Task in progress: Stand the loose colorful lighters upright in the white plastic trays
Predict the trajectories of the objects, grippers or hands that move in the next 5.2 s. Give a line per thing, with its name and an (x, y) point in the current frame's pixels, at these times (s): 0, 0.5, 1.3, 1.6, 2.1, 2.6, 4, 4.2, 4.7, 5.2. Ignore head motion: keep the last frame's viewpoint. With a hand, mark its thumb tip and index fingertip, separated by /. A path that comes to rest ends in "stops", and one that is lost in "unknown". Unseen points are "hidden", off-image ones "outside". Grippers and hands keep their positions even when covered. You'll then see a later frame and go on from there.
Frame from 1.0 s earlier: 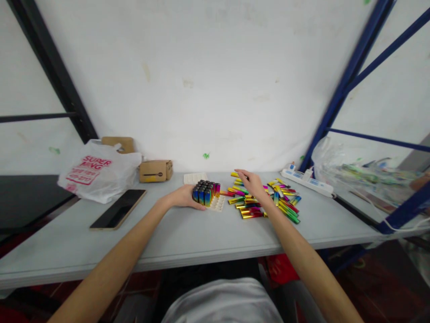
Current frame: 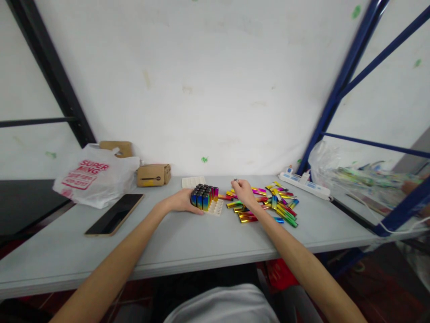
gold and dark gradient lighter: (235, 184) (224, 194) (216, 194) (215, 195) (215, 195) (215, 195) (215, 195) (215, 195) (215, 195) hidden
pink and gold lighter: hidden hidden hidden hidden hidden (238, 191) (238, 185) (236, 185) (224, 194) (213, 197)
right hand: (232, 181)/(237, 190) (221, 188)/(226, 195) (213, 198)/(219, 200) (224, 187)/(226, 191) (232, 195)/(234, 190) (234, 193)/(239, 196) (232, 183)/(237, 191) (229, 182)/(234, 190) (220, 190)/(227, 200) (210, 201)/(217, 201)

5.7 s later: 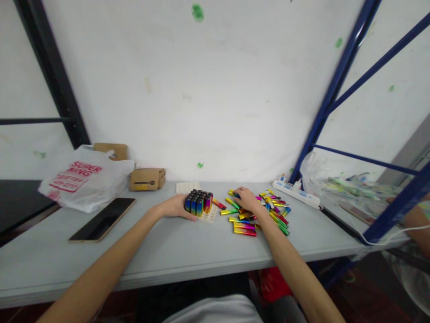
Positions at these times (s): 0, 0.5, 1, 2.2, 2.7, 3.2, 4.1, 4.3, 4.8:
blue and gold lighter: (234, 194) (234, 189) (237, 186) (217, 198) (220, 195) stops
right hand: (235, 198)/(233, 193) (237, 188)/(235, 189) (231, 183)/(234, 190) (216, 195)/(215, 199) (212, 201)/(215, 204) (226, 196)/(226, 194) (228, 192)/(228, 190) (228, 189)/(227, 197) (223, 190)/(228, 198)

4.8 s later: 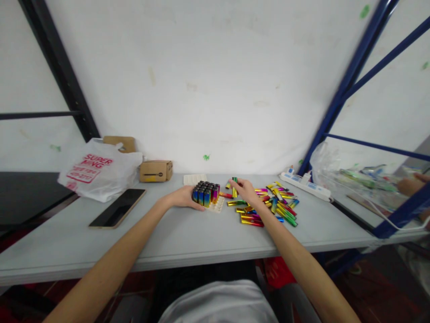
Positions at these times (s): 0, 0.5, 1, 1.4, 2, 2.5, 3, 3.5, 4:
green and gold lighter: (234, 187) (236, 187) (234, 184) (224, 196) (214, 197) stops
green and gold lighter: (243, 187) (243, 187) (243, 187) (243, 187) (243, 187) (241, 186) (234, 183) (236, 182) (233, 184)
right hand: (230, 181)/(234, 189) (228, 184)/(236, 193) (228, 182)/(230, 190) (221, 192)/(230, 199) (212, 201)/(221, 203) (243, 188)/(245, 187) (236, 173)/(234, 179) (231, 178)/(236, 189) (227, 182)/(228, 187)

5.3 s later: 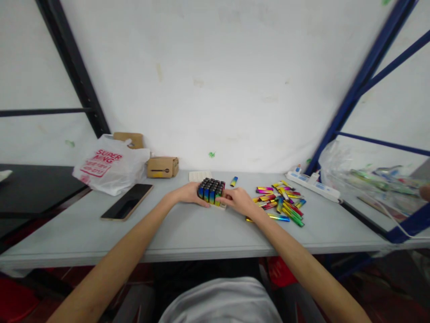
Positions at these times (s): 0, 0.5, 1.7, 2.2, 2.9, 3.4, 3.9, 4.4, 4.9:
blue and gold lighter: (234, 181) (235, 180) (240, 181) (240, 183) (236, 185) (230, 185) (226, 189) stops
red and gold lighter: (230, 193) (230, 193) (230, 193) (230, 193) (230, 193) (232, 193) (233, 193) (234, 192) (233, 181)
right hand: (219, 196)/(225, 200) (235, 184)/(234, 186) (234, 178)/(240, 188) (233, 180)/(238, 188) (230, 184)/(232, 190) (228, 184)/(233, 192) (227, 194)/(230, 195) (234, 192)/(234, 190) (235, 181)/(232, 183)

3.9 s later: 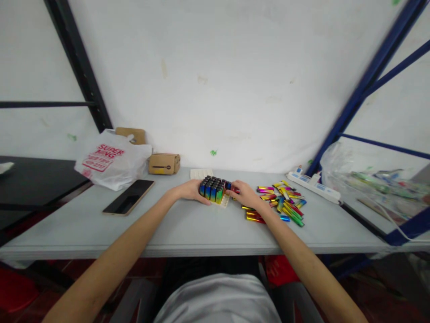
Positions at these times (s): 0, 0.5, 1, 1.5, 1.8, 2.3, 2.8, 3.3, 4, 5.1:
red and gold lighter: (234, 191) (235, 191) (235, 180) (244, 181) (240, 181) (242, 184) (237, 183) (228, 190) stops
purple and gold lighter: (265, 189) (265, 189) (265, 189) (265, 189) (265, 189) (265, 189) (265, 189) (265, 189) (261, 188) (242, 184)
right hand: (228, 192)/(231, 193) (236, 191)/(236, 189) (237, 180)/(234, 182) (241, 174)/(241, 182) (241, 173)/(239, 186) (242, 175)/(243, 187) (236, 179)/(237, 182) (230, 188)/(233, 191) (262, 189)/(259, 186) (236, 183)/(237, 184)

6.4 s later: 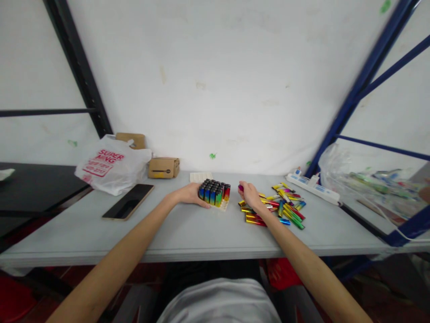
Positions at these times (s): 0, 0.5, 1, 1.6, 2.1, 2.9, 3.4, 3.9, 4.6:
purple and gold lighter: (241, 188) (239, 188) (233, 184) (227, 195) stops
green and gold lighter: (244, 202) (244, 202) (244, 202) (244, 202) (244, 202) (244, 202) (244, 196) (246, 184) (245, 183)
right hand: (239, 181)/(243, 193) (240, 178)/(238, 193) (233, 184)/(231, 185) (229, 192)/(229, 190) (229, 193)/(228, 189) (243, 193)/(245, 194) (240, 198)/(242, 198) (243, 183)/(243, 184) (242, 181)/(248, 188)

